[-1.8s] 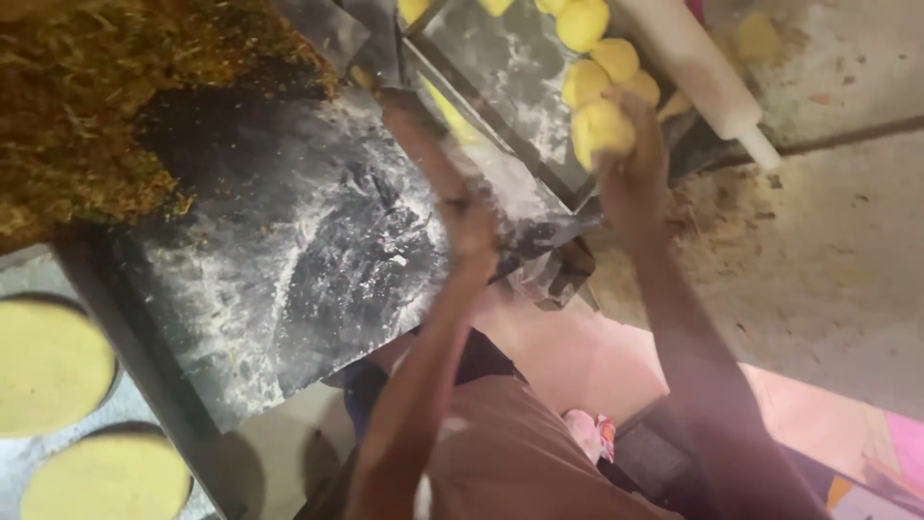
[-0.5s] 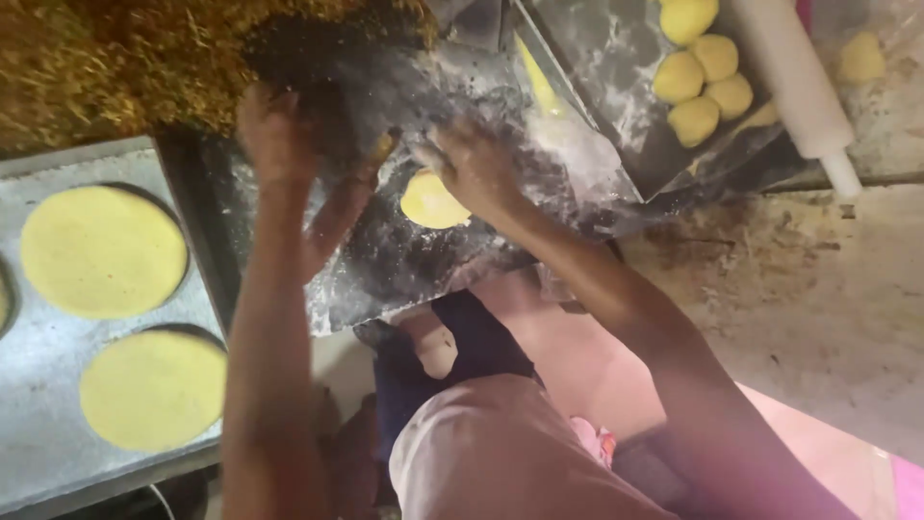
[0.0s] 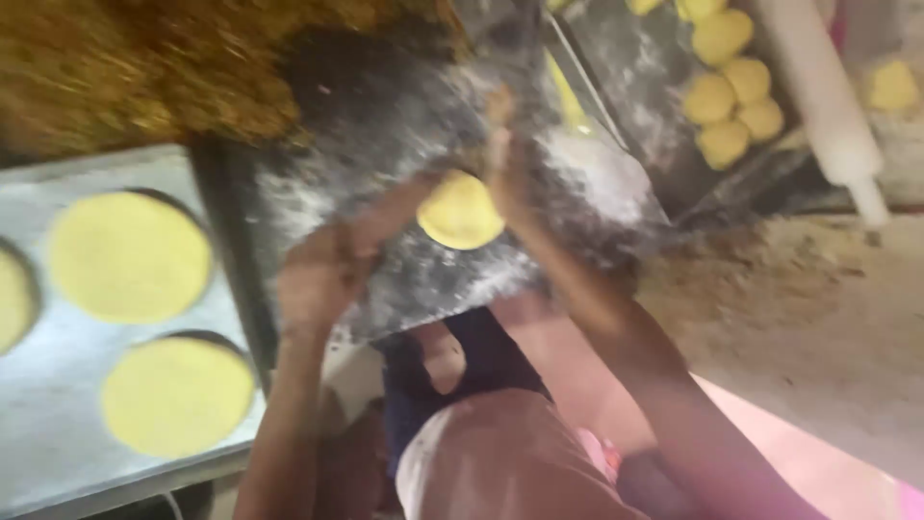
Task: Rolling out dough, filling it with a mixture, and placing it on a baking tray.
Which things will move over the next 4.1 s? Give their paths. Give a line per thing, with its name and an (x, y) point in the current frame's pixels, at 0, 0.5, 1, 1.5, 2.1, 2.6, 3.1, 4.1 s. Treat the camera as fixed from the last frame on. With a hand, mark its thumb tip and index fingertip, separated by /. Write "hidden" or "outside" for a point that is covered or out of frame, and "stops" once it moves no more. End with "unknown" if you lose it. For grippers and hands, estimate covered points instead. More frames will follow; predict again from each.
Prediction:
yellow dough piece: (461, 211) (461, 211) (456, 208) (448, 210) (448, 210) (450, 217) (444, 224) (444, 224)
brown wooden rolling pin: (397, 211) (447, 173) (457, 304) (447, 234) (444, 270) (459, 319) (449, 198) (462, 306)
left hand: (362, 241)/(333, 218) (433, 144)/(394, 106) (410, 324)/(406, 293) (425, 256)/(400, 226) (428, 300)/(407, 271) (440, 353)/(412, 315) (417, 158)/(394, 111) (438, 335)/(413, 308)
right hand: (487, 152)/(493, 112) (537, 133)/(536, 101) (445, 182)/(452, 152) (492, 184)/(496, 179) (503, 210)/(522, 180) (493, 218)/(500, 208) (526, 127)/(524, 106) (504, 228)/(521, 196)

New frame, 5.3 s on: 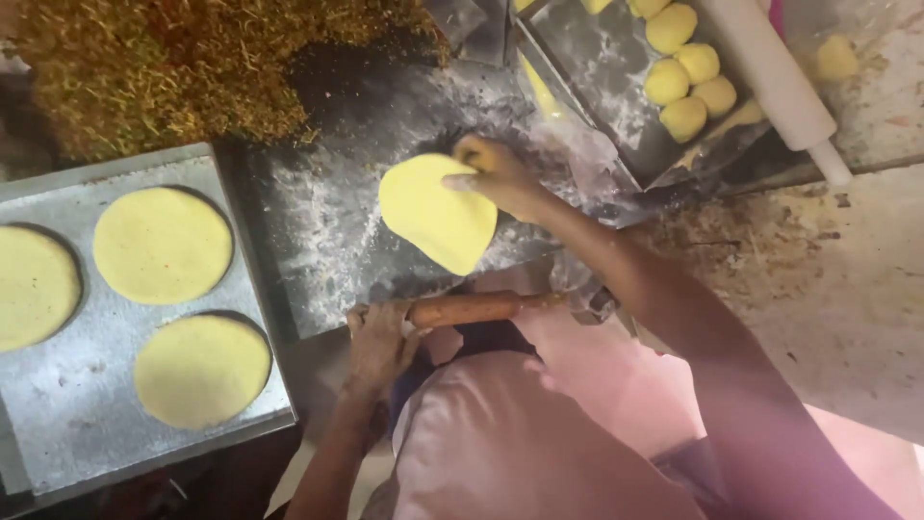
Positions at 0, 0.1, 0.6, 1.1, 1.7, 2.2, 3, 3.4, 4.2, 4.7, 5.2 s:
yellow dough piece: (437, 211) (442, 198) (439, 186) (433, 203) (462, 182) stops
brown wooden rolling pin: (459, 309) (459, 293) (425, 174) (341, 226) (299, 211) hidden hidden (243, 189) stops
handful of shredded filling: hidden hidden hidden hidden hidden hidden hidden outside (456, 127) (479, 133) (458, 136)
left hand: (425, 326)/(406, 297) (427, 314)/(407, 287) (401, 139)/(362, 100) (339, 261)/(305, 261) (280, 259)/(241, 238) (116, 52)/(109, 93) outside (129, 134)/(126, 114) (418, 111)/(442, 91) (456, 113)/(458, 93) outside
right hand: (442, 191)/(450, 174) (469, 170)/(480, 160) (486, 106)/(487, 101) (459, 169)/(461, 156) (331, 186)/(330, 166) (149, 6)/outside (206, 48)/outside outside (451, 162)/(451, 115) (484, 120)/(475, 97) outside

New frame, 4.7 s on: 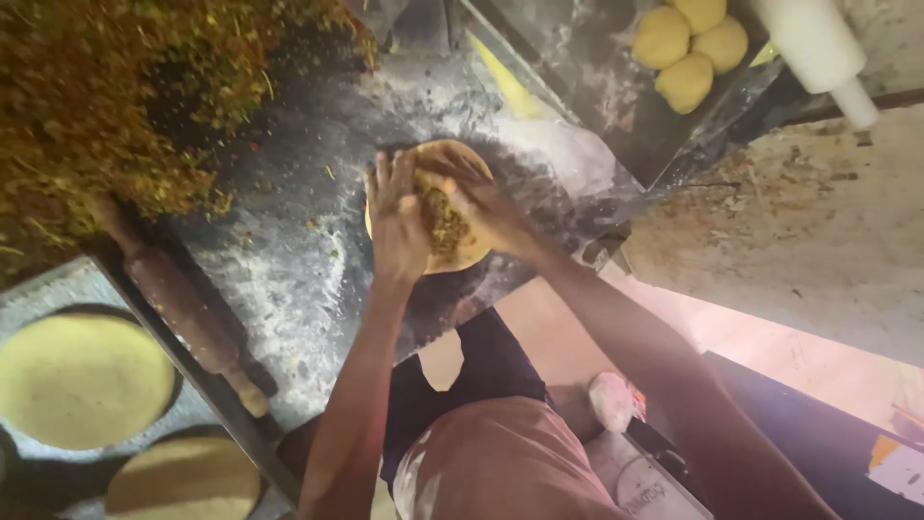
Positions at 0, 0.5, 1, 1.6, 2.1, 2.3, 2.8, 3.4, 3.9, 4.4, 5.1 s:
yellow dough piece: (433, 207) (433, 207) (423, 195) (421, 195) (430, 190) (430, 193) (429, 186) (436, 207) (425, 208) (424, 204) (411, 213)
handful of shredded filling: (440, 217) (415, 230) (415, 230) (431, 233) (446, 191) (444, 168) (440, 158) (462, 184) (451, 185) (419, 237) (407, 251)
left hand: (405, 195)/(400, 151) (30, 11)/outside (376, 166)/(359, 156) (370, 191)/(372, 183) (434, 197)/(426, 184) (427, 196)/(428, 184) (414, 189)/(416, 181) (430, 186)/(430, 182) (423, 179)/(420, 152) (420, 173)/(416, 152) (404, 172)/(406, 152)
right hand: (441, 183)/(424, 154) (94, 36)/outside (467, 223)/(480, 216) (479, 224)/(484, 212) (446, 206)/(450, 168) (461, 181)/(446, 156) (415, 142)/(397, 148) (451, 170)/(438, 162) (465, 175)/(446, 163) (462, 182)/(453, 161) (417, 192)/(419, 180)

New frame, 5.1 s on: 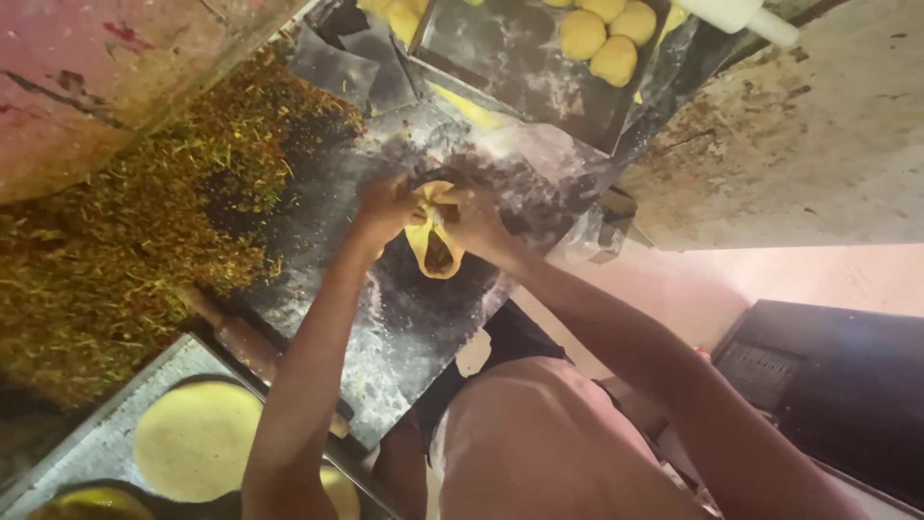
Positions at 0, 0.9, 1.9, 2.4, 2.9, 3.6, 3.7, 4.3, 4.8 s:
yellow dough piece: (436, 231) (436, 252) (435, 261) (434, 258) (432, 265) (442, 269) (443, 279) (317, 299) (172, 405)
left hand: (419, 193)/(417, 177) (443, 270)/(400, 252) (434, 265)/(430, 229) (433, 263)/(431, 233) (426, 264)/(413, 226) (409, 288)/(372, 256) (396, 294)/(364, 257) (292, 315)/(302, 276) (106, 406)/(118, 344)
right hand: (434, 205)/(433, 195) (435, 250)/(420, 251) (457, 254)/(436, 240) (459, 247)/(452, 231) (446, 261)/(435, 250) (445, 270)/(434, 263) (455, 269)/(436, 262) (397, 293)/(400, 239) (400, 193)/(422, 160)

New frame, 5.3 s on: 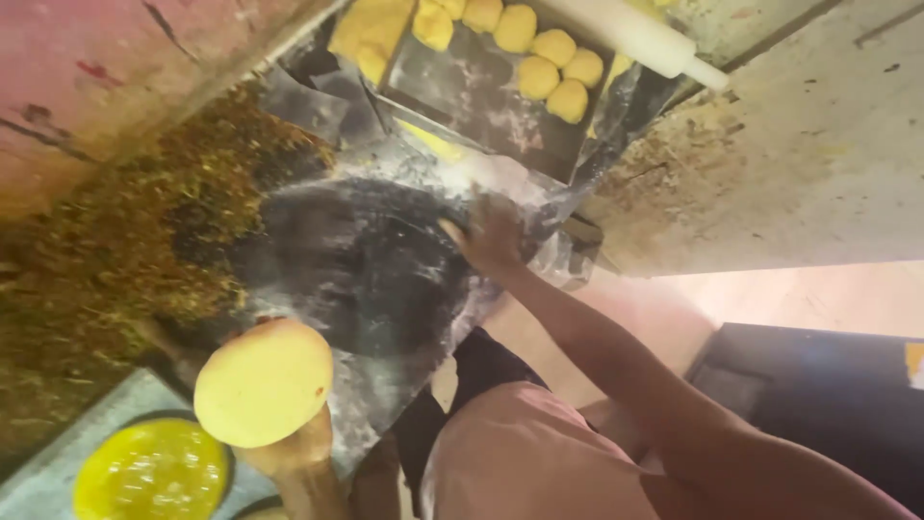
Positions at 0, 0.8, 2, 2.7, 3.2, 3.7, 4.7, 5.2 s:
yellow dough piece: (263, 383) (395, 345) (356, 243) (356, 243) (374, 250) (361, 246) (302, 270) (302, 270)
left hand: (201, 413)/(218, 371) (377, 380)/(367, 347) (282, 299)/(310, 266) (290, 273)/(315, 234) (287, 284)/(308, 242) (306, 272)/(325, 234) (320, 304)/(315, 273) (392, 311)/(363, 282)
right hand: (439, 225)/(474, 183) (420, 223)/(402, 179) (327, 209)/(331, 153) (337, 195)/(338, 146) (395, 218)/(396, 185) (399, 226)/(396, 188) (286, 204)/(279, 156) (324, 240)/(309, 190)

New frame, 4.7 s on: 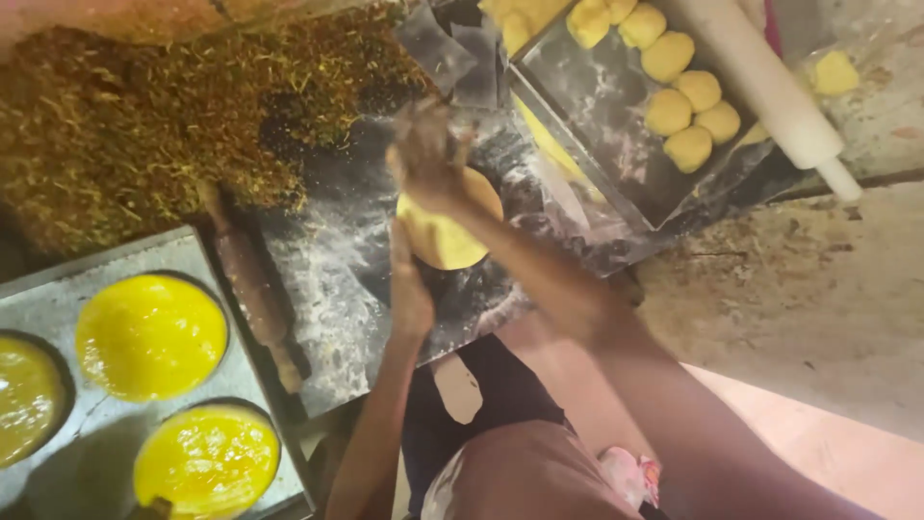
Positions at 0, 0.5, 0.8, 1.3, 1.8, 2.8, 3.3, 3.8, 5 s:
yellow dough piece: (449, 218) (449, 218) (449, 218) (449, 218) (449, 218) (420, 221) (392, 359) (265, 423) outside
left hand: (389, 255)/(389, 223) (446, 290)/(431, 251) (363, 315)/(363, 274) (363, 392)/(375, 361) (114, 332)/(108, 346) (407, 396)/(415, 376) (364, 420)/(372, 383) (270, 455)/(252, 431) outside
right hand: (394, 149)/(407, 102) (414, 197)/(421, 146) (377, 208)/(378, 162) (398, 172)/(403, 121) (332, 193)/(323, 136) (402, 150)/(410, 119) (406, 334)/(377, 314) (312, 365)/(267, 311) (415, 257)/(414, 219)

